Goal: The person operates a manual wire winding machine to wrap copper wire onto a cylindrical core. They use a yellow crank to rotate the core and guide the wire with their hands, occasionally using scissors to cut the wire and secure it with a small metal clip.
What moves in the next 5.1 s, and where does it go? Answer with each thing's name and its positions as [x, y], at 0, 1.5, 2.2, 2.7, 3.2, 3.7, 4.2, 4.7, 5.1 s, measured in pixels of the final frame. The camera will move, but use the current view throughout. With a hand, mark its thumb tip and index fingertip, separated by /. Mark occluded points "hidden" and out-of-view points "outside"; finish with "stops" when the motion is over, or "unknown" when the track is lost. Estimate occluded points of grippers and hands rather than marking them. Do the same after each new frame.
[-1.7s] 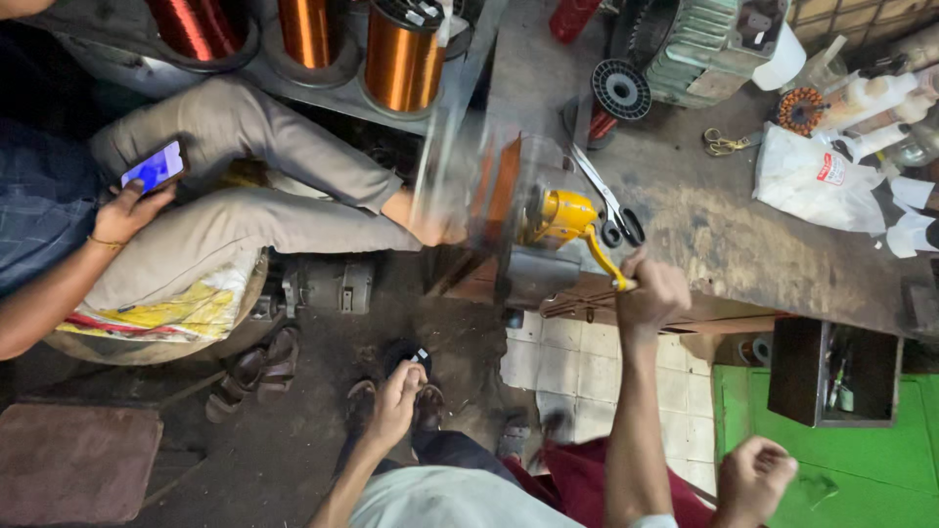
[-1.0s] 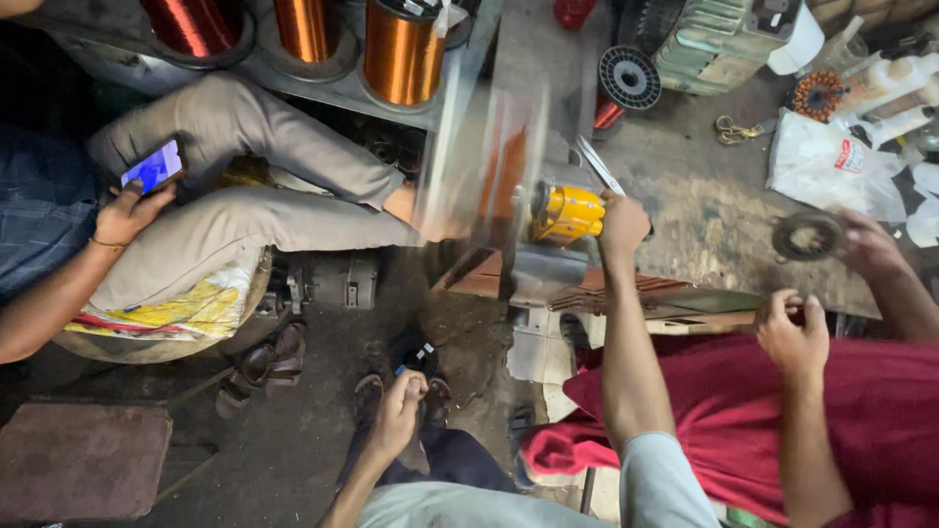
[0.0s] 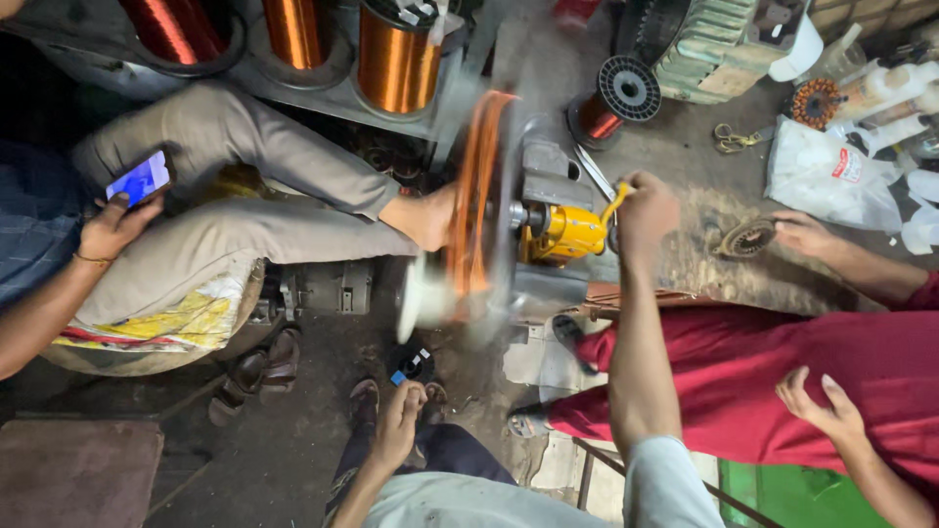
yellow crank handle: [613, 205] [593, 262] [611, 212] [599, 281] [621, 218] [594, 267] [628, 228] [594, 251] [638, 260]
right hand: [629, 185]/[623, 183] [598, 280]/[597, 277] [619, 199]/[621, 196] [618, 280]/[620, 309] [641, 186]/[637, 194] [603, 270]/[606, 294] [651, 199]/[652, 205] [598, 276]/[601, 277] [679, 229]/[678, 253]

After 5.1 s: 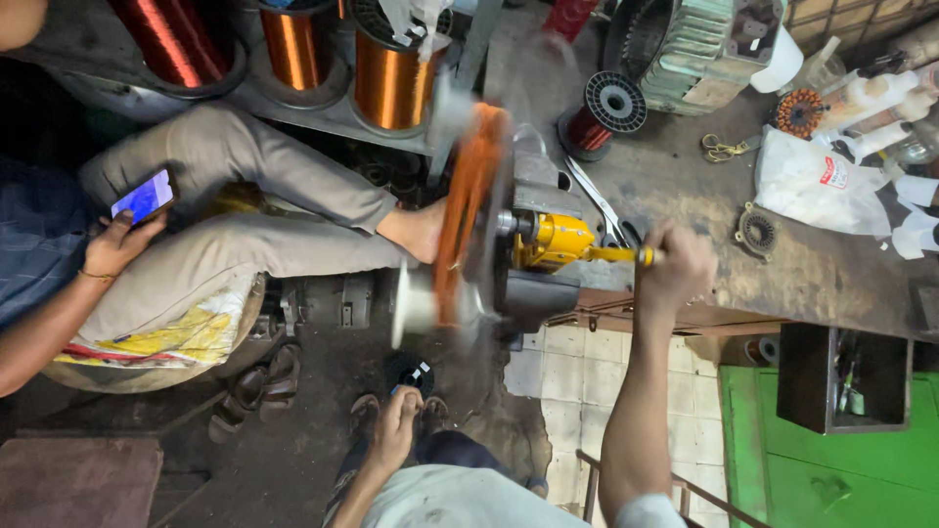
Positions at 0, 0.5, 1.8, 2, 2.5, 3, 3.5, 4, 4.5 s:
yellow crank handle: [619, 254] [592, 236] [589, 244] [578, 252] [601, 279] [617, 237] [583, 212] [580, 243] [581, 252]
two-spool winding frame with copper coil: [464, 217] [469, 214] [469, 194] [472, 200] [471, 215] [464, 209] [450, 219] [459, 207] [457, 220]
left hand: [411, 398]/[418, 401] [411, 398]/[417, 402] [413, 393]/[419, 400] [412, 392]/[417, 400] [413, 390]/[417, 396] [413, 384]/[419, 389] [410, 374]/[417, 380] [416, 369]/[422, 373] [419, 368]/[424, 374]
right hand: [657, 223]/[657, 246] [584, 238]/[587, 236] [584, 251]/[587, 249] [579, 271]/[578, 273] [617, 290]/[626, 299] [643, 212]/[653, 207] [591, 191]/[595, 176] [573, 236]/[576, 229] [571, 258]/[580, 252]

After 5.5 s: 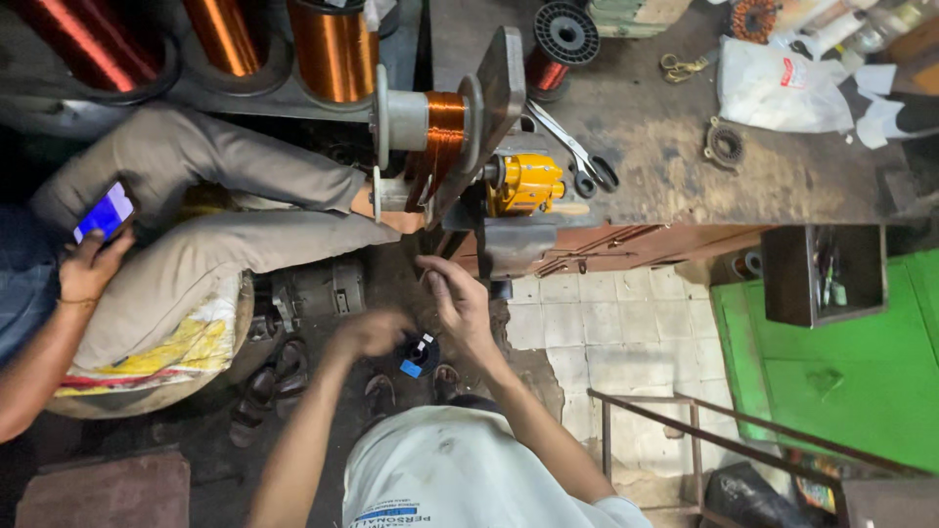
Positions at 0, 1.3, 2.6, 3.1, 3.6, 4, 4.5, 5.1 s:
two-spool winding frame with copper coil: [443, 150] [421, 155] [433, 253] [379, 272] [397, 224] [412, 165] [394, 101] [394, 101]
white tying string: hidden hidden hidden hidden outside outside [446, 72] [474, 67]
left hand: [399, 338]/[411, 329] [409, 210]/[402, 200] [369, 317]/[365, 308] [347, 320]/[342, 312] [382, 296]/[377, 288] [401, 236]/[398, 231] [397, 185]/[374, 163] [423, 225]/[428, 217]
right hand: [429, 273]/[422, 255] [496, 364]/[484, 345] [404, 60]/[403, 53] [403, 79]/[398, 75] [535, 48]/[530, 47] [550, 129]/[527, 126] [448, 133]/[438, 127] [454, 199]/[440, 180]

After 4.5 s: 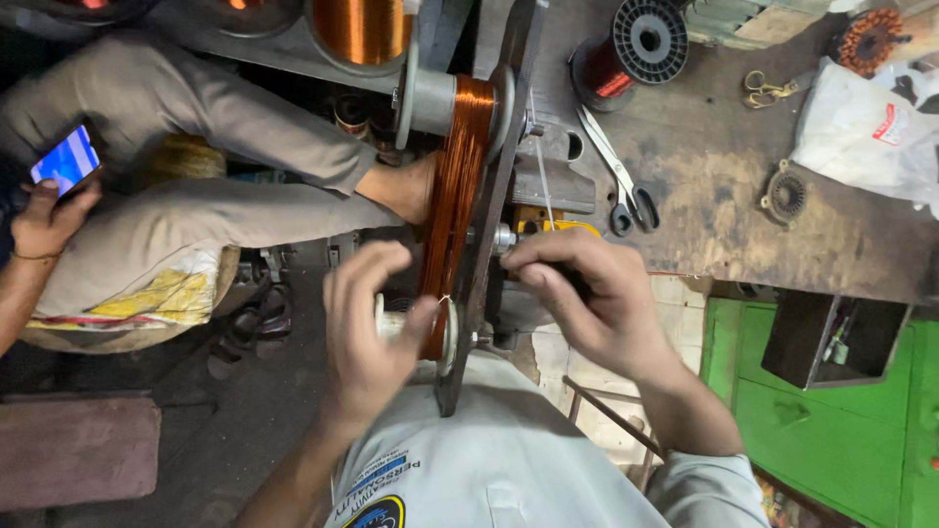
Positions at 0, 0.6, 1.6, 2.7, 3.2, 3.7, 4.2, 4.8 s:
white tying string: [544, 183] [584, 171] [460, 250] [517, 202] [519, 200] [503, 217] [486, 234] [468, 267]
left hand: [442, 303]/[416, 261] [466, 368]/[473, 351] [436, 276]/[436, 234] [453, 277]/[456, 254] [434, 268]/[424, 248] [434, 281]/[432, 261] [451, 288]/[443, 274] [454, 268]/[452, 248]
right hand: [527, 276]/[514, 264] [513, 358]/[501, 332] [471, 259]/[471, 241] [469, 285]/[471, 264] [469, 275]/[466, 253] [463, 272]/[439, 228] [470, 283]/[454, 259] [479, 275]/[478, 258]

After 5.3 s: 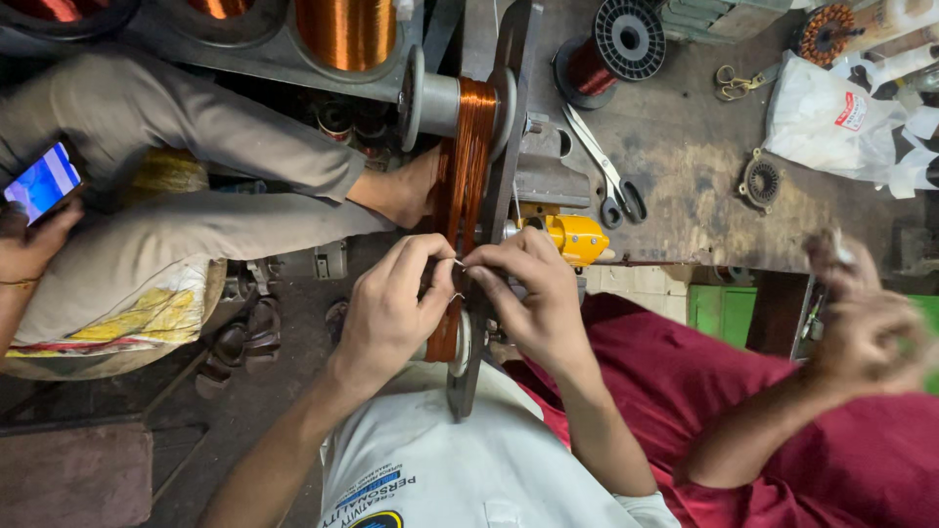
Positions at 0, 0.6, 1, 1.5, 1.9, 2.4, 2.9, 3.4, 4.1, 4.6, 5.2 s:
large black-handled scissors: [609, 172] [609, 172] [609, 172] [609, 172] [605, 172] [601, 175] [536, 425] [434, 391] [508, 411] [698, 278] [590, 158]
white tying string: [514, 198] [517, 194] [539, 190] [540, 210] [513, 242] [512, 238] [510, 245] [510, 242] [519, 244] [613, 144] [539, 88]
left hand: [452, 266]/[444, 248] [445, 273]/[440, 257] [424, 264]/[408, 262] [429, 311]/[449, 283] [423, 312]/[423, 295] [415, 313]/[407, 304] [408, 312]/[395, 302] [401, 303]/[397, 287] [508, 268]/[512, 244] [621, 235]/[617, 227] [544, 209]/[544, 193]
right hand: [476, 271]/[475, 255] [479, 272]/[478, 259] [488, 274]/[487, 248] [459, 339]/[452, 317] [633, 196]/[637, 177] [608, 217]/[619, 204] [575, 505]/[524, 462] [461, 479]/[406, 437] [546, 521]/[487, 430] [658, 292]/[702, 268] [597, 205]/[615, 174]

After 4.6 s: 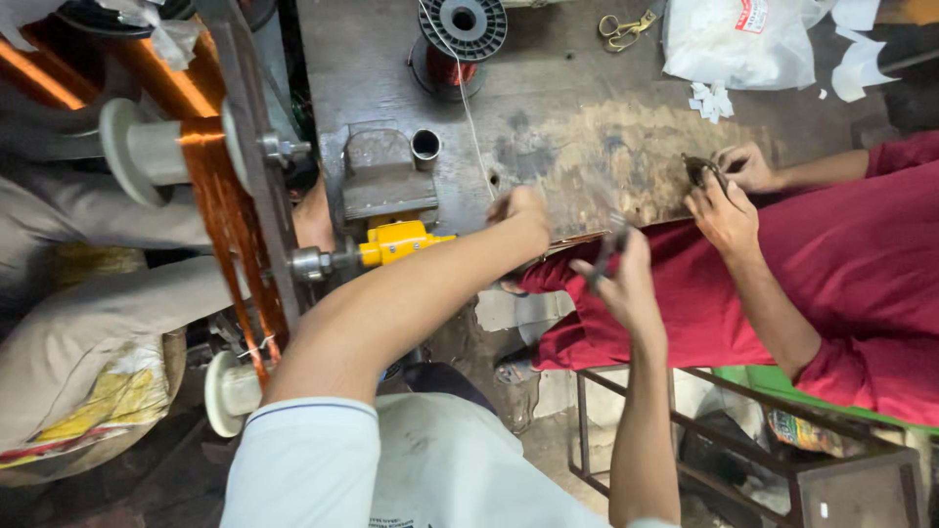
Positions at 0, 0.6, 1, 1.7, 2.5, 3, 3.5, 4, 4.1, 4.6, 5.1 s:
yellow crank handle: [443, 241] [443, 241] [443, 241] [443, 241] [462, 230] [486, 217] [486, 248] [487, 270] [493, 266] [498, 170] [500, 164]
two-spool winding frame with copper coil: [238, 257] [238, 257] [238, 257] [238, 257] [291, 189] [308, 177] [326, 232] [274, 215] [284, 213] [305, 213] [326, 135]
large black-handled scissors: [609, 242] [477, 148] [460, 162] [486, 141] stops
white tying string: [472, 132] [379, 100] [294, 82] [294, 82] [294, 82] [294, 82] [294, 82] [294, 82] [294, 82] hidden hidden
left hand: [539, 215]/[534, 207] [446, 213]/[443, 197] [404, 419]/[417, 385] [292, 434]/[309, 421] [306, 376]/[325, 371] [323, 392]/[338, 393] [330, 411]/[344, 408] [329, 406]/[342, 402] [327, 405]/[342, 401] [330, 410]/[340, 408] [333, 416]/[346, 415]
right hand: [572, 268]/[608, 230] [497, 193]/[503, 157] [491, 195]/[494, 170] [374, 383]/[372, 348] [478, 264]/[471, 237] [491, 252]/[500, 248] [493, 280]/[502, 278] [512, 265]/[527, 288] [520, 248]/[536, 279] [499, 123]/[510, 133] [491, 172]/[495, 172]

